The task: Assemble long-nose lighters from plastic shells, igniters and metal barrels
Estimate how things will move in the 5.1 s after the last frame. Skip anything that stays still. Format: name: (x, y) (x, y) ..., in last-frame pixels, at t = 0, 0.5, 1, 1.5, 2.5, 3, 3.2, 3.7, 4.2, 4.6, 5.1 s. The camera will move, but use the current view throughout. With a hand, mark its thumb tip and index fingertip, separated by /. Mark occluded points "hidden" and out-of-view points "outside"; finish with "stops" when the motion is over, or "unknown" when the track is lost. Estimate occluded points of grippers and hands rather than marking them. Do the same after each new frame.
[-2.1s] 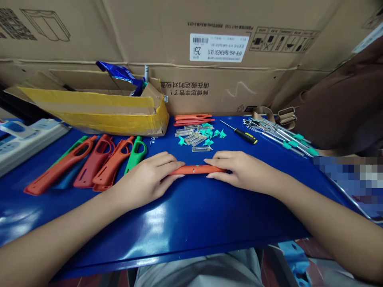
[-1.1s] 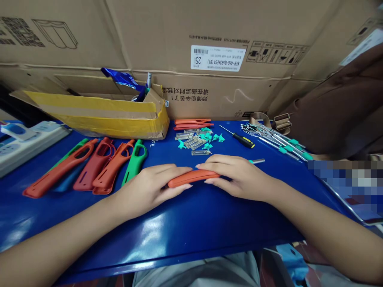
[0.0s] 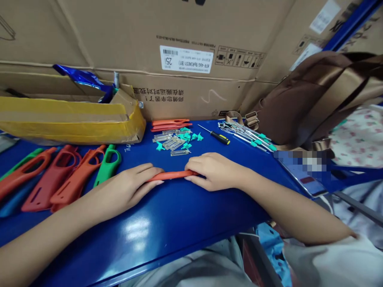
orange long-nose lighter: (175, 175) (177, 170) (174, 173) (177, 176) (168, 183) (178, 179) stops
black and yellow screwdriver: (217, 136) (217, 136) (217, 135) (204, 128) (156, 143) (193, 143) (195, 144) (192, 148) (184, 145) stops
left hand: (161, 183)/(166, 175) (160, 177)/(165, 171) (160, 183)/(162, 168) (163, 186)/(166, 176) (162, 190)/(169, 178) (167, 188)/(169, 174) (167, 184)/(169, 175) (159, 176)/(161, 177) (138, 157)/(139, 151) stops
right hand: (188, 180)/(189, 177) (188, 175)/(188, 171) (220, 141)/(223, 136) (205, 133)/(202, 128) (158, 148)/(157, 142) (202, 129)/(202, 140) (205, 131)/(202, 139) (200, 134)/(198, 143) (198, 136)/(190, 138) (194, 140)/(188, 139) (193, 139)/(187, 139)

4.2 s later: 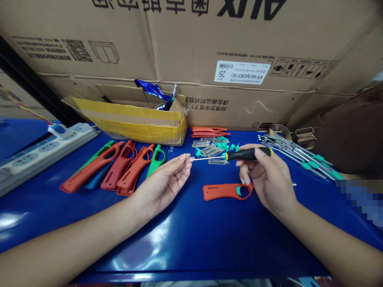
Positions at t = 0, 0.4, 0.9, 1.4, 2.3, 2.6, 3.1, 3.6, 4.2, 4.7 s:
black and yellow screwdriver: (236, 155) (233, 155) (234, 155) (231, 155) (265, 143) (262, 156) (250, 173) (251, 165) (250, 170) (245, 175)
left hand: (183, 159)/(186, 154) (182, 159)/(185, 153) (181, 159)/(184, 152) (181, 161)/(184, 153) (209, 181)/(203, 158) (213, 194)/(214, 175) (214, 202)/(217, 185) (214, 194)/(216, 193) (211, 203)/(217, 189) (211, 203)/(218, 189)
right hand: (254, 149)/(242, 150) (248, 152)/(239, 150) (247, 151)/(237, 150) (246, 151)/(236, 150) (288, 131)/(269, 137) (276, 136)/(262, 146) (257, 160)/(248, 163) (263, 147)/(253, 155) (258, 155)/(251, 162) (252, 164)/(245, 167)

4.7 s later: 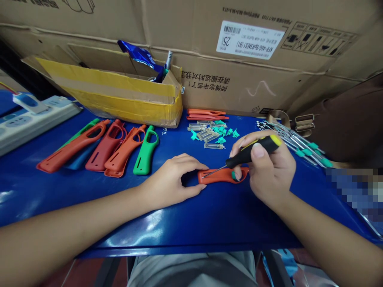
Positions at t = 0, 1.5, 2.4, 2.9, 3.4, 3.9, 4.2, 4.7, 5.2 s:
black and yellow screwdriver: (244, 156) (220, 145) (234, 155) (231, 150) (232, 153) (229, 151) (230, 153) (233, 152) (230, 149)
right hand: (253, 144)/(244, 149) (225, 148)/(215, 106) (229, 152)/(221, 124) (229, 152)/(221, 122) (233, 156)/(220, 122) (232, 153)/(221, 121) (236, 160)/(222, 130) (231, 155)/(222, 128) (238, 147)/(225, 118)

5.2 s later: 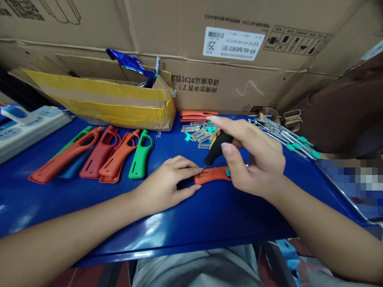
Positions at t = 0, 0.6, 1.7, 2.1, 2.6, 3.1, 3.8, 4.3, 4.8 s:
orange long-nose lighter: (218, 174) (217, 175) (214, 176) (214, 177) (215, 175) (213, 179) (213, 177) (215, 176) (218, 176)
black and yellow screwdriver: (217, 147) (212, 152) (216, 155) (217, 155) (213, 155) (214, 157) (210, 158) (215, 158) (269, 148)
right hand: (225, 145)/(209, 119) (224, 152)/(200, 134) (212, 163)/(205, 145) (208, 163)/(203, 144) (222, 164)/(196, 141) (206, 168)/(200, 146) (211, 161)/(193, 147) (214, 162)/(200, 146) unknown

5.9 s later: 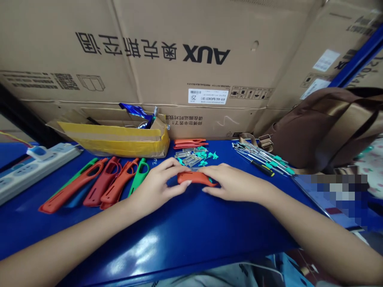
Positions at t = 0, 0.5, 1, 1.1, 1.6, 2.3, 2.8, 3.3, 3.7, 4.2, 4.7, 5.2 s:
orange long-nose lighter: (196, 178) (216, 144) (218, 143) (218, 144) (218, 135) (186, 143) (190, 144) stops
orange plastic shell: (190, 141) (194, 141) (193, 141) (192, 140) (199, 142) (201, 179) (198, 183) (225, 149) (228, 155) stops
red plastic shell half: (190, 145) (194, 144) (194, 144) (193, 144) (199, 147) (203, 186) (199, 197) (201, 194) (200, 192) (200, 182) (201, 182) (197, 206)
red plastic shell half: hidden hidden hidden hidden hidden (202, 190) (199, 200) (200, 198) (199, 195) (194, 191) (181, 191) (193, 183)
left hand: (189, 180)/(192, 173) (192, 145)/(191, 138) (187, 149)/(186, 144) (187, 149)/(186, 143) (188, 154)/(188, 146) (187, 191)/(190, 177) (193, 202)/(190, 172) (191, 204)/(194, 178) (189, 197)/(194, 185) (189, 196)/(189, 170) (188, 193)/(189, 177) (188, 192)/(192, 189)
right hand: (205, 190)/(197, 180) (217, 150)/(222, 154) (219, 148)/(224, 152) (219, 149)/(223, 152) (219, 139)/(223, 137) (188, 147)/(191, 153) (205, 191)/(199, 181) (228, 158)/(230, 156) (217, 170)/(218, 163) (212, 174)/(207, 178) (210, 172)/(209, 175) (204, 197)/(202, 194)

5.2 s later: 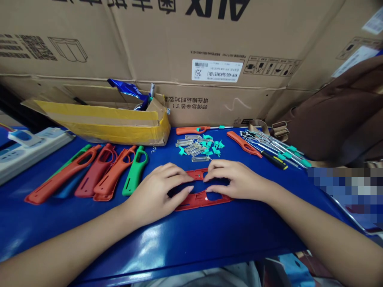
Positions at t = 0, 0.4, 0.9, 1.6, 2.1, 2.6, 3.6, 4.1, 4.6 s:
red plastic shell half: (200, 200) (202, 196) (199, 198) (203, 192) (202, 192) (201, 192) (201, 191) (202, 190) (201, 187)
metal barrel with wires: hidden hidden hidden hidden hidden hidden (266, 143) (255, 125) (223, 169)
left hand: (191, 184)/(195, 181) (189, 193)/(195, 191) (192, 196)/(196, 191) (195, 201)/(198, 187) (194, 205)/(196, 183) (196, 206)/(197, 182) (191, 198)/(196, 189) (192, 198)/(197, 189) (193, 197)/(196, 184)
right hand: (208, 190)/(206, 187) (212, 184)/(211, 183) (213, 186)/(209, 184) (213, 176)/(210, 173) (223, 157)/(221, 158) (227, 153)/(221, 155) (269, 150)/(266, 148) (262, 133)/(260, 132) (229, 174)/(228, 172)

